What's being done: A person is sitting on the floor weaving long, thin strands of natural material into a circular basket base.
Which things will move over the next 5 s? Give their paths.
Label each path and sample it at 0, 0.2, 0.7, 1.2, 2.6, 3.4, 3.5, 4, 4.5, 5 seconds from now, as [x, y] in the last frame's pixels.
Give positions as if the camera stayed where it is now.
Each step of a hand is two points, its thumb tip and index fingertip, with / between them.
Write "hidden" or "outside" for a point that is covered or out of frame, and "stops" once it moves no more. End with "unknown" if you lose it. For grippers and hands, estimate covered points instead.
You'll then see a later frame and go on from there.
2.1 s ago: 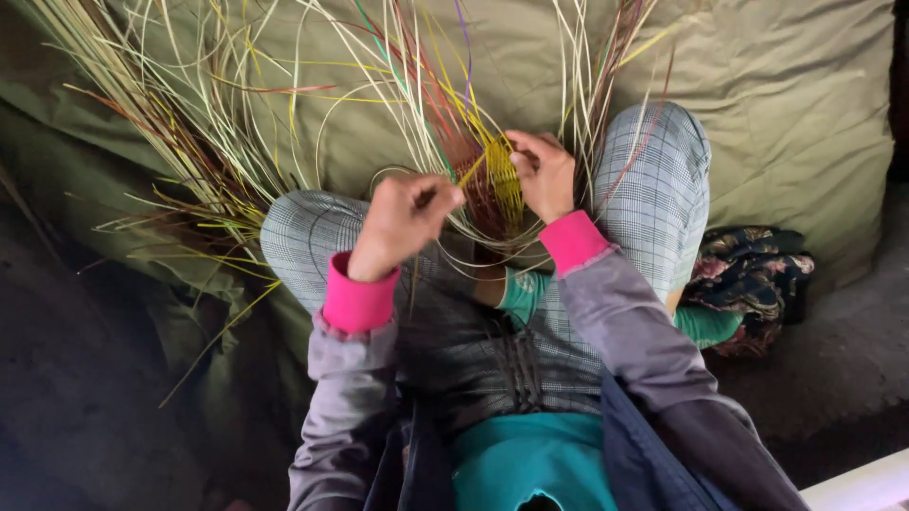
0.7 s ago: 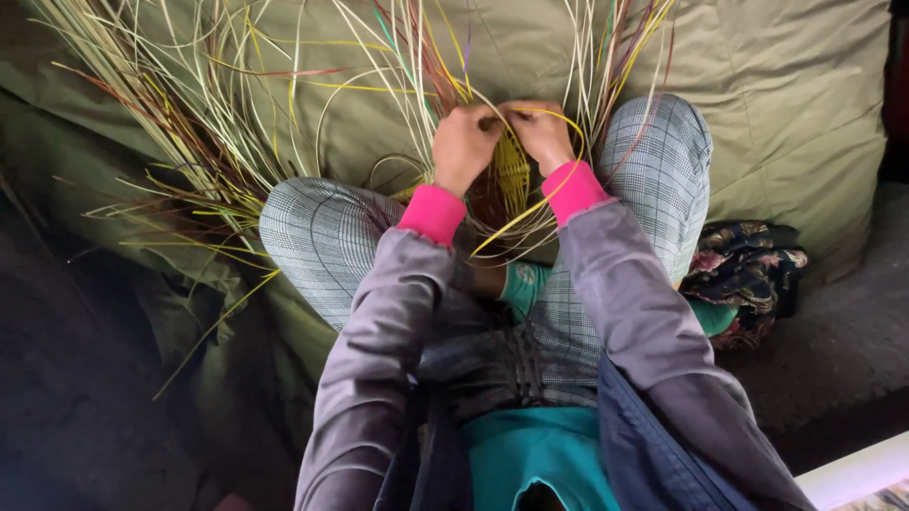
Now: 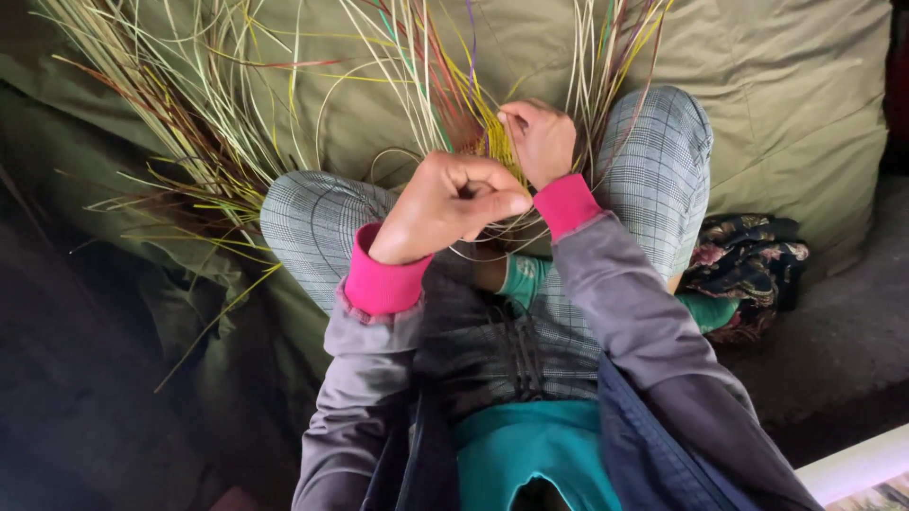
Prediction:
woven basket base with long colored strands: [480, 145] [500, 168] [506, 175] [491, 157] [503, 173] [494, 167] [487, 167] [499, 174] [513, 165] [504, 171]
left hand: [518, 199]/[520, 204] [481, 122]/[499, 137] [506, 125]/[507, 118] [501, 187]/[495, 198] [497, 168]/[512, 168] [462, 180]/[453, 182] [422, 204]/[413, 204] [483, 178]/[457, 152] [500, 186]/[479, 136] [485, 158]/[483, 157]
right hand: [503, 116]/[501, 115] [518, 114]/[518, 105] [516, 108]/[512, 103] [511, 135]/[509, 115] [518, 117]/[514, 112] [520, 113]/[514, 105] [515, 114]/[510, 106] [514, 117]/[513, 109] stops

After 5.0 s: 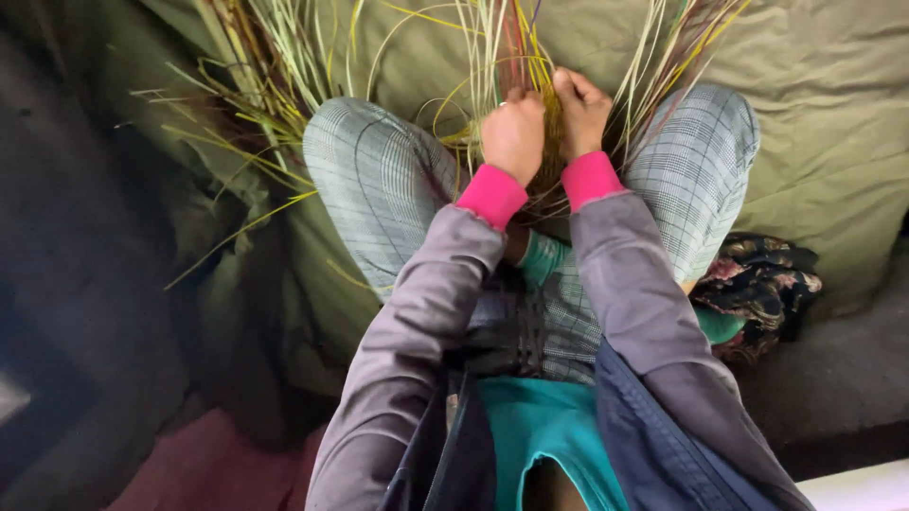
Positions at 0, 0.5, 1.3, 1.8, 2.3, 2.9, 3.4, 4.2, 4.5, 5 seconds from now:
woven basket base with long colored strands: [543, 131] [524, 119] [547, 106] [544, 111] [514, 119] [495, 113] [508, 99] [514, 116] stops
left hand: [529, 112]/[526, 110] [448, 113]/[445, 111] [451, 113]/[443, 112] [458, 112]/[454, 107] [449, 113]/[445, 109] [423, 113]/[423, 114] [439, 87]/[437, 94] [446, 106]/[443, 109] [448, 106]/[447, 102] [436, 111]/[433, 107]
right hand: [560, 78]/[562, 69] [564, 79]/[569, 71] [487, 109]/[481, 106] [487, 111]/[479, 108] [532, 221]/[539, 201] [540, 227]/[537, 188] [521, 229]/[511, 212] [530, 199]/[541, 179] [536, 189]/[546, 174] [512, 253]/[506, 231]

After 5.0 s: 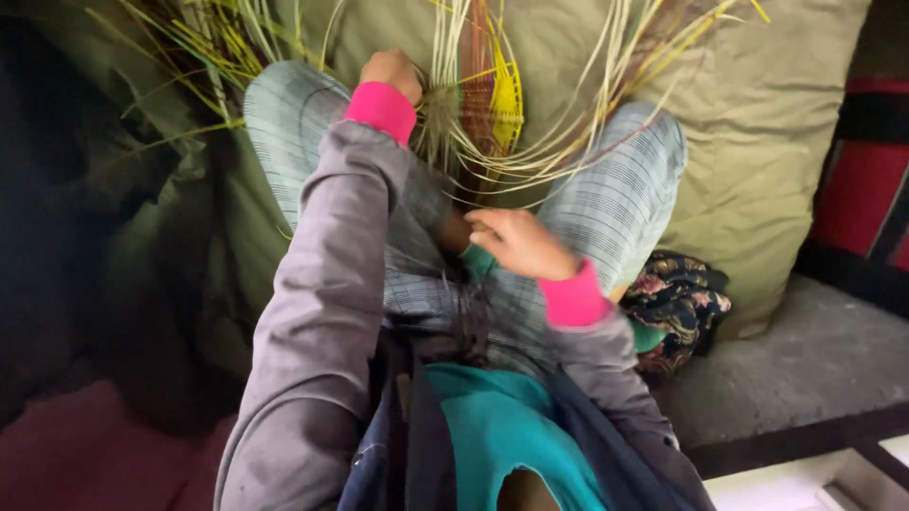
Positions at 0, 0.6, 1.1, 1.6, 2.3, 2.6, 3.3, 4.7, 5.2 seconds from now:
woven basket base with long colored strands: [477, 106] [463, 90] [482, 85] [484, 103] [485, 96] [484, 101] [483, 98] [480, 102] [471, 122]
left hand: [401, 87]/[398, 82] [396, 81]/[387, 79] [412, 78]/[419, 81] [413, 76]/[404, 74] [418, 80]/[414, 90] [418, 91]/[415, 93] [430, 75]/[427, 71] [425, 76]/[430, 84] [427, 82]/[422, 85]
right hand: [480, 233]/[474, 211] [683, 133]/[689, 109] [679, 272]/[734, 271] [610, 145]/[620, 131] [532, 92]/[531, 85] [528, 93]/[528, 81] [527, 87]/[526, 78] [513, 94]/[504, 88] [462, 97]/[451, 88]

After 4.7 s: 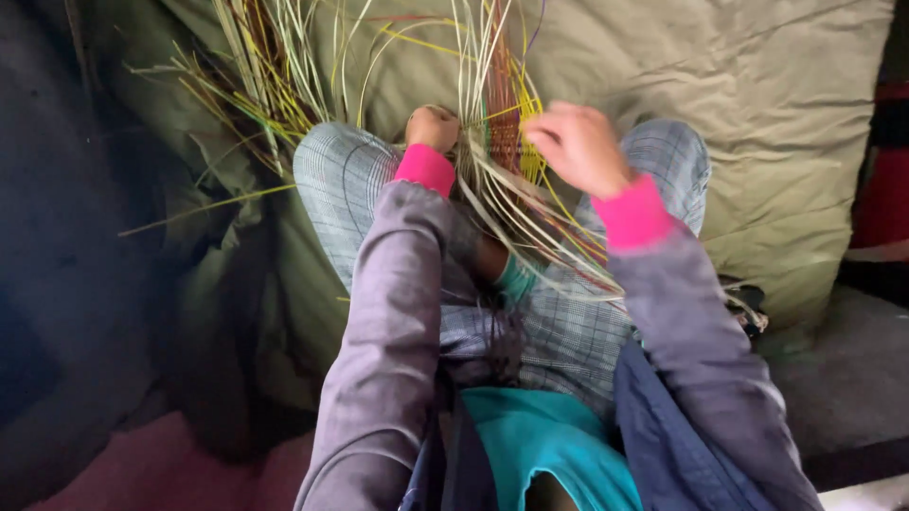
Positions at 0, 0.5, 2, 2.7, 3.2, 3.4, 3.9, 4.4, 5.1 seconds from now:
woven basket base with long colored strands: [500, 142] [493, 160] [517, 121] [506, 155] [527, 143] [518, 143] [514, 140] [514, 140] [501, 161]
left hand: [448, 123]/[453, 129] [450, 128]/[445, 131] [469, 120]/[462, 123] [464, 129]/[463, 129] [454, 132]/[454, 134] [456, 132]/[456, 134] [462, 136]/[454, 138] stops
right hand: [533, 135]/[524, 131] [484, 140]/[473, 133] [465, 90]/[460, 93] [479, 122]/[473, 115] [479, 139]/[480, 138] [481, 160]/[481, 153] [481, 154]/[487, 157] [486, 144]/[480, 138] [485, 100]/[480, 105]

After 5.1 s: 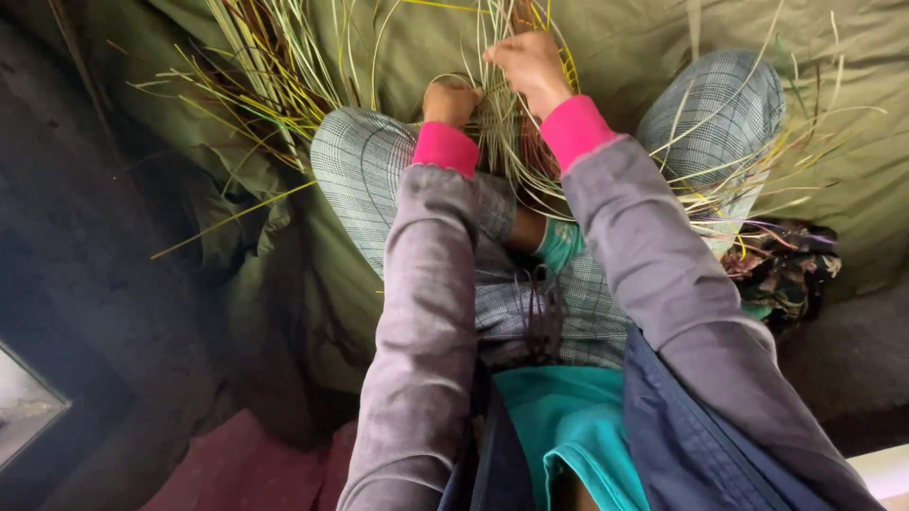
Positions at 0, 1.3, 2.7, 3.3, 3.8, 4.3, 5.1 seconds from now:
right hand: [494, 54]/[489, 61] [486, 56]/[486, 57] [491, 46]/[485, 51] [474, 61]/[480, 65] [505, 105]/[510, 103] [505, 99]/[516, 99] [489, 61]/[488, 68]

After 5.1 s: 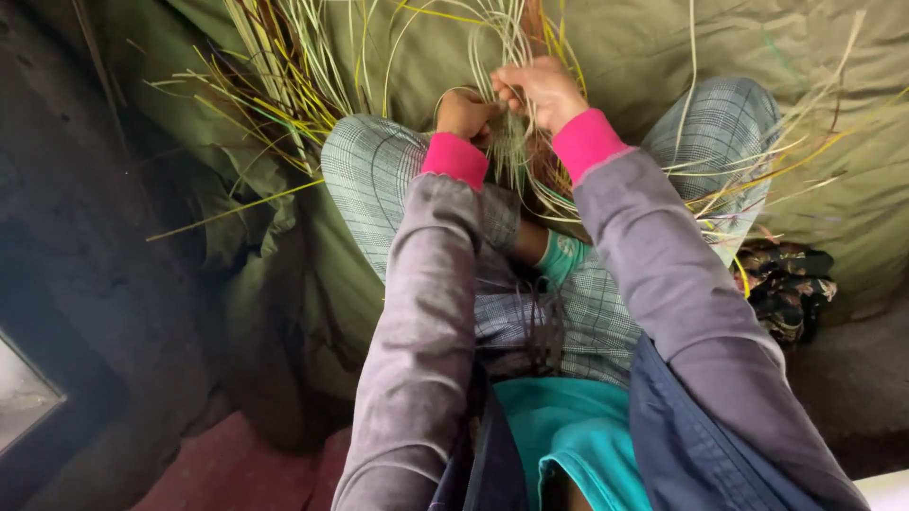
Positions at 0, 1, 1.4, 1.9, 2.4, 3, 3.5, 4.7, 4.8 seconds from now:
right hand: [500, 73]/[498, 79] [492, 74]/[489, 73] [513, 115]/[520, 124] [491, 55]/[489, 56] [508, 91]/[508, 92] [497, 86]/[495, 87] [513, 106]/[516, 109] [516, 111]/[511, 115] [521, 89]/[513, 94]

